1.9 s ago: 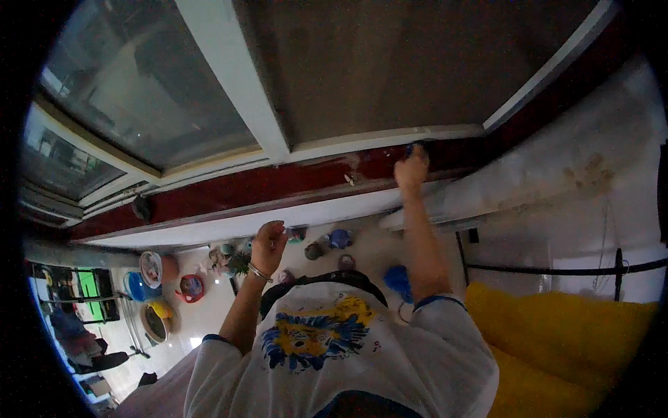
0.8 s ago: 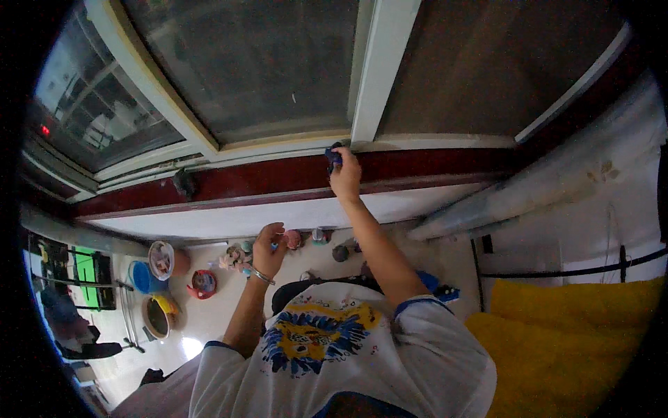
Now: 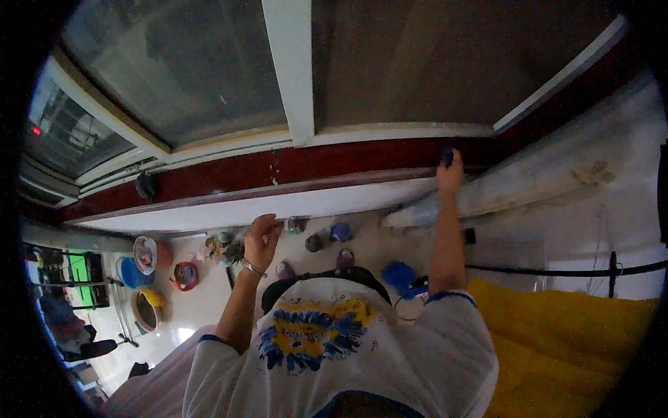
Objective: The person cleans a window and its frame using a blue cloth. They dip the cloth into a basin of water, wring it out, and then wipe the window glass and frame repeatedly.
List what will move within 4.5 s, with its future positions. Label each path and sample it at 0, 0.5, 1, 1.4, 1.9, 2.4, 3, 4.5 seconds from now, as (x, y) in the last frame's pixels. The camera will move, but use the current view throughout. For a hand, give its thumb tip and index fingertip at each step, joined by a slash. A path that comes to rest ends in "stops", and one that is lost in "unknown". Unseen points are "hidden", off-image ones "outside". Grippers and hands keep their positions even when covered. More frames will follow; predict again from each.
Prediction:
blue cloth: (448, 158) (294, 162) (332, 164) (279, 153) (251, 160) (193, 175) (183, 174) (107, 305)
left hand: (277, 229)/(274, 219) (249, 232)/(247, 220) (214, 240)/(210, 229) (206, 246)/(202, 236) (204, 259)/(199, 250) (198, 277)/(192, 270) (178, 284)/(172, 278) (133, 335)/(137, 337)
right hand: (447, 158)/(454, 152) (292, 178)/(294, 162) (331, 166)/(339, 157) (272, 160)/(282, 149) (250, 173)/(250, 160) (201, 186)/(191, 179) (183, 172)/(185, 154) (103, 303)/(102, 301)

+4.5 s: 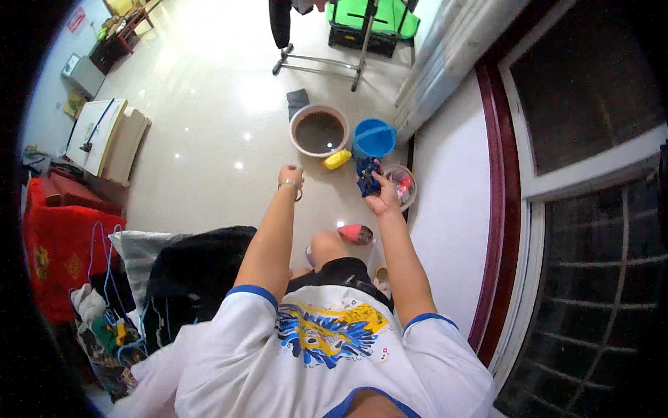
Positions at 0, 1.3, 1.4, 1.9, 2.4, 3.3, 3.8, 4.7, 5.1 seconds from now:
blue cloth: (367, 177) (328, 140) (325, 144) (315, 151) (323, 144) (323, 137) (324, 147) (330, 146) (330, 144)
left hand: (301, 171)/(297, 170) (302, 138)/(300, 137) (299, 140)/(296, 139) (317, 150)/(315, 150) (324, 143)/(323, 143) (324, 135)/(322, 132) (325, 143)/(325, 143) (329, 140)/(332, 139) (326, 132)/(329, 123)
right hand: (373, 173)/(374, 161) (327, 136)/(329, 135) (322, 140)/(325, 138) (316, 151)/(321, 148) (327, 143)/(324, 142) (326, 141)/(325, 140) (330, 146)/(327, 147) (334, 149)/(330, 149) (335, 144)/(339, 145)

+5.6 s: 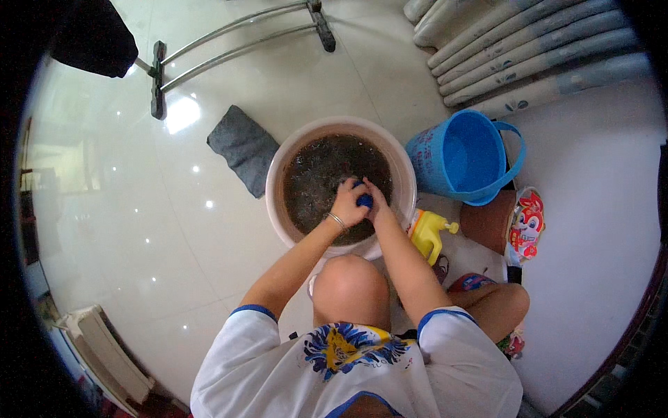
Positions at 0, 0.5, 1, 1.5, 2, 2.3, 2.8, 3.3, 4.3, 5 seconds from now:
blue cloth: (363, 198) (352, 189) (351, 208) (363, 174) (346, 202) (356, 189) (361, 191) (364, 188) (352, 214) (261, 140)
left hand: (365, 206)/(367, 192) (340, 202)/(344, 179) (336, 206)/(331, 199) (384, 202)/(381, 195) (344, 212)/(341, 192) (362, 198)/(356, 182) (369, 185)/(357, 167) (368, 207)/(362, 189) (374, 249)/(330, 230) (288, 237)/(229, 156)
right hand: (364, 179)/(353, 183) (360, 188)/(368, 180) (366, 200)/(365, 194) (354, 182)/(352, 183) (355, 205)/(359, 196) (368, 181)/(362, 182) (373, 164)/(362, 173) (361, 152)/(361, 173) (411, 163)/(376, 170) (629, 265)/(566, 140)

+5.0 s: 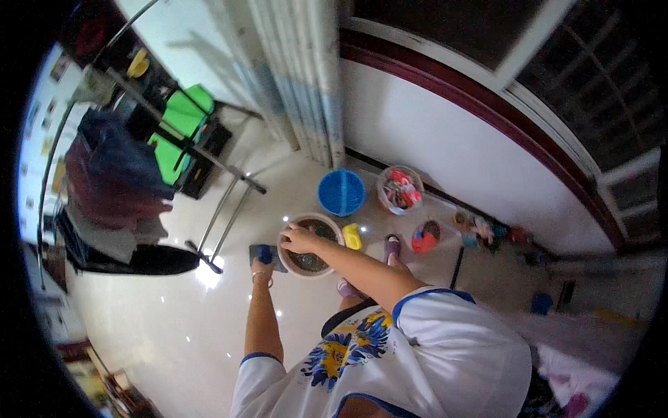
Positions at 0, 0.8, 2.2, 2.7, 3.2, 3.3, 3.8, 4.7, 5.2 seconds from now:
blue cloth: (264, 255) (449, 211) (614, 182) (649, 142) (607, 173) (622, 158) (652, 141) hidden (627, 176)
left hand: (276, 264)/(262, 260) (441, 231)/(445, 207) (569, 200)/(568, 189) (572, 206)/(573, 194) (572, 214)/(573, 201) (571, 213)/(573, 200) (577, 209)/(579, 197) (584, 197)/(585, 187) (621, 184)/(616, 178)
right hand: (282, 247)/(283, 233) (456, 219)/(450, 214) (610, 187)/(615, 184) (645, 149)/(649, 146) (609, 178)/(609, 172) (624, 165)/(624, 158) (652, 147)/(655, 141) unknown

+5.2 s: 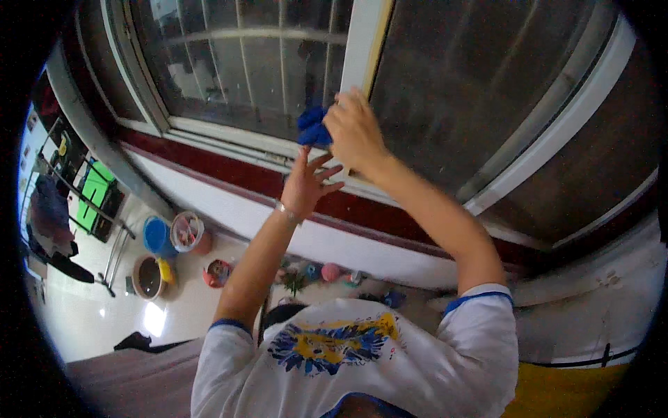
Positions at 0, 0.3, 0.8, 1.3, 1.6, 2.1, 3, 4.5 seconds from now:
blue cloth: (314, 126) (319, 220) hidden hidden hidden hidden (356, 254) (357, 178)
left hand: (304, 152)/(323, 147) (311, 204)/(320, 201) (251, 336)/(252, 333) (254, 325)/(257, 322) (262, 319)/(265, 316) (287, 316)/(294, 314) (364, 238)/(367, 246) (302, 221)/(303, 215)
right hand: (332, 129)/(332, 121) (340, 244)/(338, 222) (339, 310)/(334, 308) (344, 323)/(342, 318) (348, 334)/(347, 329) (360, 379)/(361, 372) (369, 284)/(382, 261) (376, 176)/(366, 162)

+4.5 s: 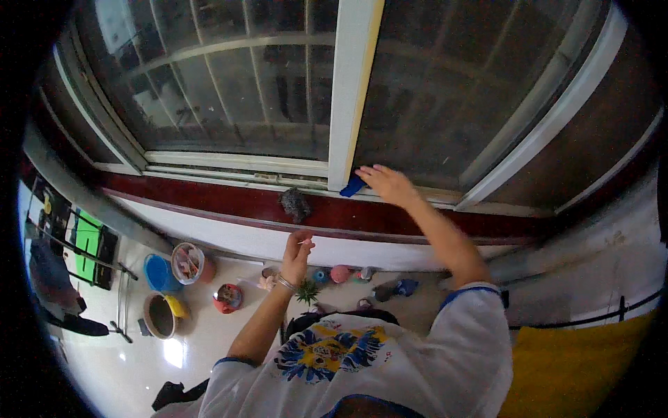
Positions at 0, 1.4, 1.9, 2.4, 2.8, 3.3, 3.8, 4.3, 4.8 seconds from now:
blue cloth: (355, 184) (341, 192) (338, 188) (348, 194) (345, 192) (404, 195) (417, 222) stops
steel wool scrubber: (295, 204) (295, 204) (295, 204) (295, 204) (295, 204) (296, 205) (353, 187) stops
left hand: (308, 240)/(307, 232) (321, 257)/(314, 246) (319, 251)/(314, 242) (315, 254)/(310, 243) (319, 254)/(314, 244) (306, 223)/(295, 204) (358, 203)/(353, 181) (361, 193)/(356, 182) (361, 195)/(354, 181)
right hand: (374, 179)/(361, 166) (357, 196)/(349, 184) (355, 194)/(349, 182) (367, 198)/(360, 184) (353, 197)/(351, 185) (414, 199)/(411, 188) (428, 232)/(426, 218) stops

